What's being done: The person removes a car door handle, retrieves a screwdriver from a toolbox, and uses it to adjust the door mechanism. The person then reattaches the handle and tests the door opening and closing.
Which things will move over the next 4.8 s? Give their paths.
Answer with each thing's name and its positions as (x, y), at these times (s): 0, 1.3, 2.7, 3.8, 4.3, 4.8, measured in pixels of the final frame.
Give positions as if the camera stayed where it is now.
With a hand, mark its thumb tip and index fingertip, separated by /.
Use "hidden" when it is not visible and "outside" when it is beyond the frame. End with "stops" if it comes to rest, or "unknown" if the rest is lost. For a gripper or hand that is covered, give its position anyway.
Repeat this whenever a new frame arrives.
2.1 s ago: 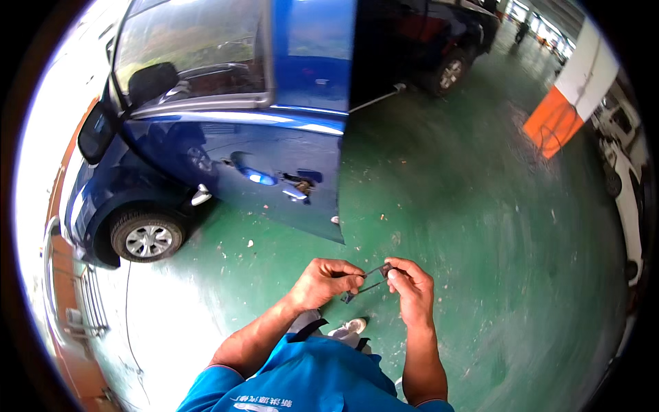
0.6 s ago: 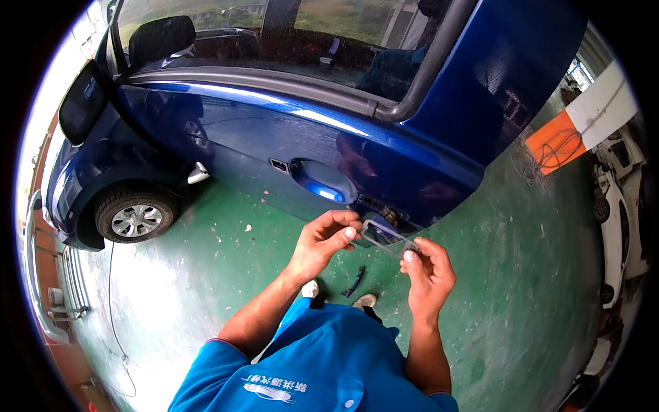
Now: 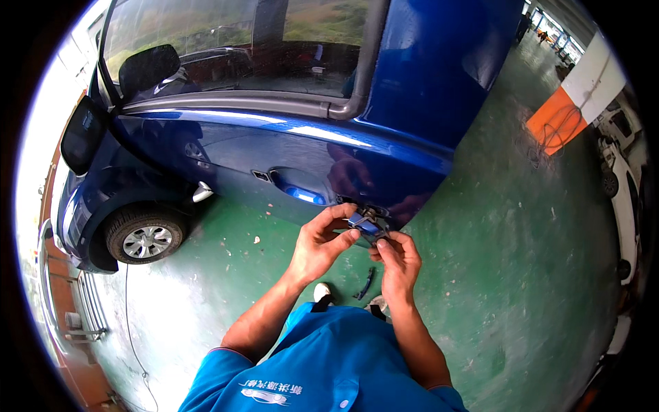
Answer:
black rubber handle gasket: (368, 228) (370, 238) (367, 231) (349, 219) (351, 210) (353, 209)
left hand: (356, 233)/(354, 208) (357, 255)/(349, 237) (355, 233)/(359, 223) (336, 219)/(337, 210) (333, 210)/(333, 200) (331, 212)/(329, 208)
right hand: (381, 242)/(387, 234) (386, 252)/(391, 242) (378, 238)/(370, 237) (358, 233)/(357, 231) (364, 230)/(366, 227) (372, 232)/(379, 224)

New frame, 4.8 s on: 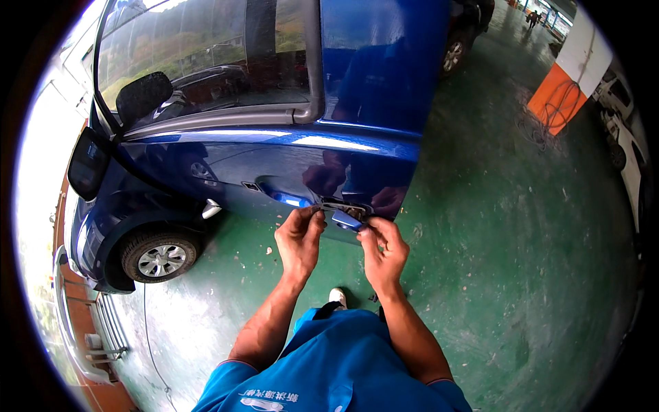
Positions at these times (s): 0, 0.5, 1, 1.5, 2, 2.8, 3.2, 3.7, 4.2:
left hand: (321, 214)/(319, 210) (326, 216)/(324, 213) (326, 217)/(325, 213) (328, 217)/(328, 215) (328, 215)/(325, 209) (335, 212)/(323, 204) (336, 214)/(323, 207) (336, 219)/(329, 210) (334, 214)/(326, 208)
right hand: (363, 229)/(369, 221) (358, 238)/(365, 225) (383, 219)/(410, 198) (372, 213)/(406, 180) (372, 212)/(401, 185) (383, 208)/(403, 196) (377, 210)/(399, 197) stops

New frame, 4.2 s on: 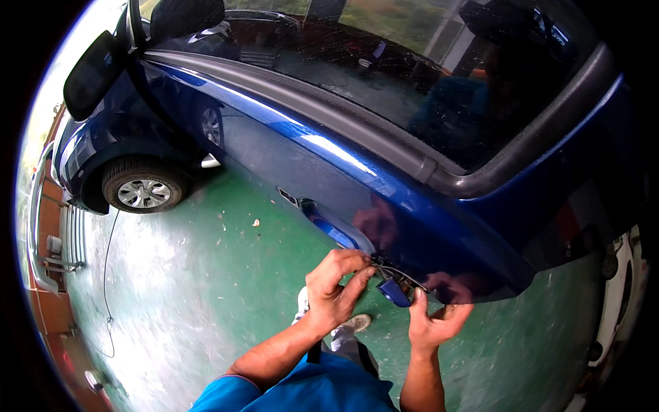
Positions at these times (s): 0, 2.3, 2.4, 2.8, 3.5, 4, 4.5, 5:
black rubber handle gasket: (396, 273) (390, 262) (391, 261) (389, 259) (391, 262) (389, 264) (392, 255) (392, 255)
left hand: (372, 271)/(367, 264) (370, 263)/(360, 237) (369, 261)/(359, 237) (372, 258)/(359, 234) (373, 261)/(359, 236) (365, 256)/(355, 237) (324, 287)/(322, 277) (296, 335)/(297, 324)
right hand: (422, 284)/(447, 284) (415, 283)/(435, 281) (415, 283)/(435, 281) (417, 279)/(434, 282) (413, 278)/(441, 275) (415, 281)/(437, 280) (410, 314)/(417, 311) (340, 320)/(343, 324)

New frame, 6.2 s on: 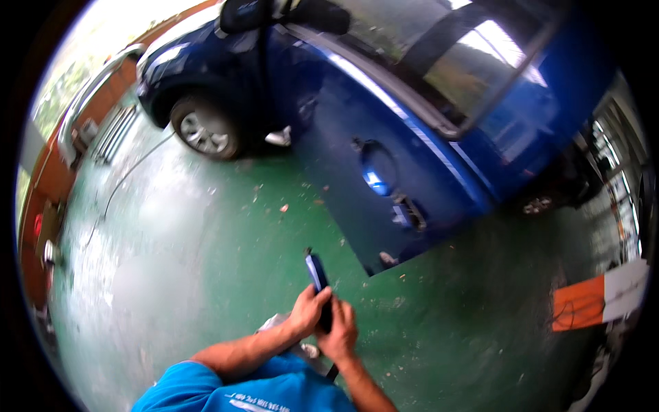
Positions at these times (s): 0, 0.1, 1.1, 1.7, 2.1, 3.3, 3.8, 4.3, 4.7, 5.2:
blue car door handle: (320, 288) (323, 282) (326, 239) (351, 212) (346, 205) (333, 192) (324, 186) (318, 184) (333, 190) (339, 193)
left hand: (325, 288)/(326, 290) (321, 275)/(326, 278) (326, 228)/(320, 216) (338, 190)/(337, 183) (339, 177)/(341, 175) (332, 159)/(340, 161) (326, 155)/(334, 159) (323, 155)/(331, 157) (332, 160)/(339, 159) (338, 163)/(343, 161)
right hand: (316, 318)/(331, 297) (320, 313)/(336, 288) (395, 264)/(396, 232) (405, 231)/(396, 206) (404, 227)/(395, 207) (402, 225)/(396, 209) stops

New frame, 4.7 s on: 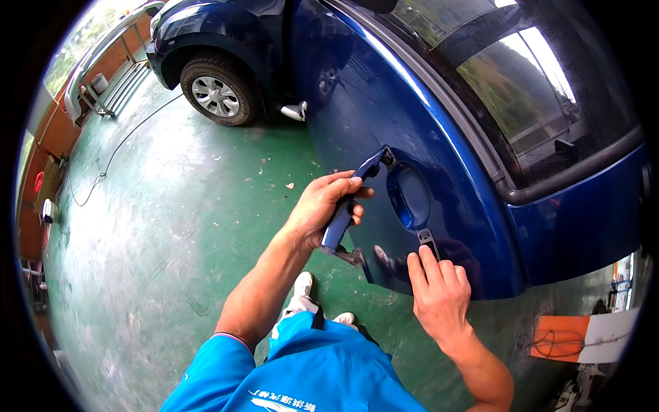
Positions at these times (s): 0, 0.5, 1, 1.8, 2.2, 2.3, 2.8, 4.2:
blue car door handle: (348, 200) (354, 204) (334, 192) (346, 197) (342, 190) (344, 193) (362, 199) (368, 207)
left hand: (355, 179)/(362, 173) (361, 185)/(367, 176) (345, 170)/(355, 168) (364, 189)/(364, 160) (360, 182)/(362, 159) (362, 185)/(364, 159) (379, 193)/(370, 161) (380, 193)/(368, 166)

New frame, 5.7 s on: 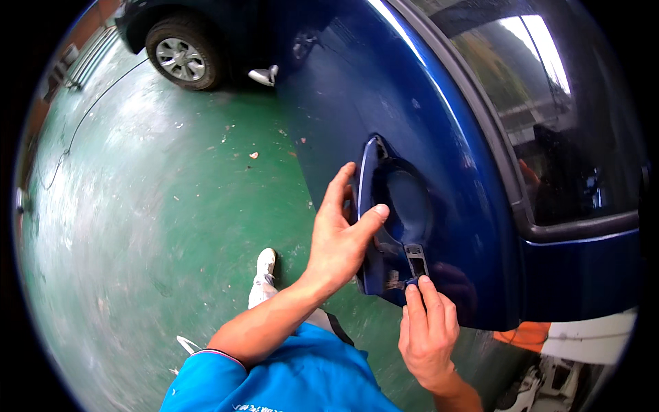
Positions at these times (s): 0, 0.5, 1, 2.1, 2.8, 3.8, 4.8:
blue car door handle: (367, 214) (358, 211) (358, 209) (352, 211) (370, 211) (374, 211) (386, 210)
blue lock cylinder cap: (412, 285) (408, 291) (404, 287) (401, 299) (404, 302) (404, 298) (423, 295)
left hand: (385, 207)/(352, 167) (374, 224)/(367, 205) (377, 224)/(367, 204) (371, 228)/(359, 201) (388, 226)/(378, 208) (392, 220)/(388, 215) (410, 209)/(397, 200)
right hand: (415, 305)/(419, 287) (422, 320)/(397, 292) (425, 294)/(398, 290) (412, 301)/(394, 302) (414, 304)/(395, 305) (413, 303)/(394, 303) (439, 297)/(413, 293)

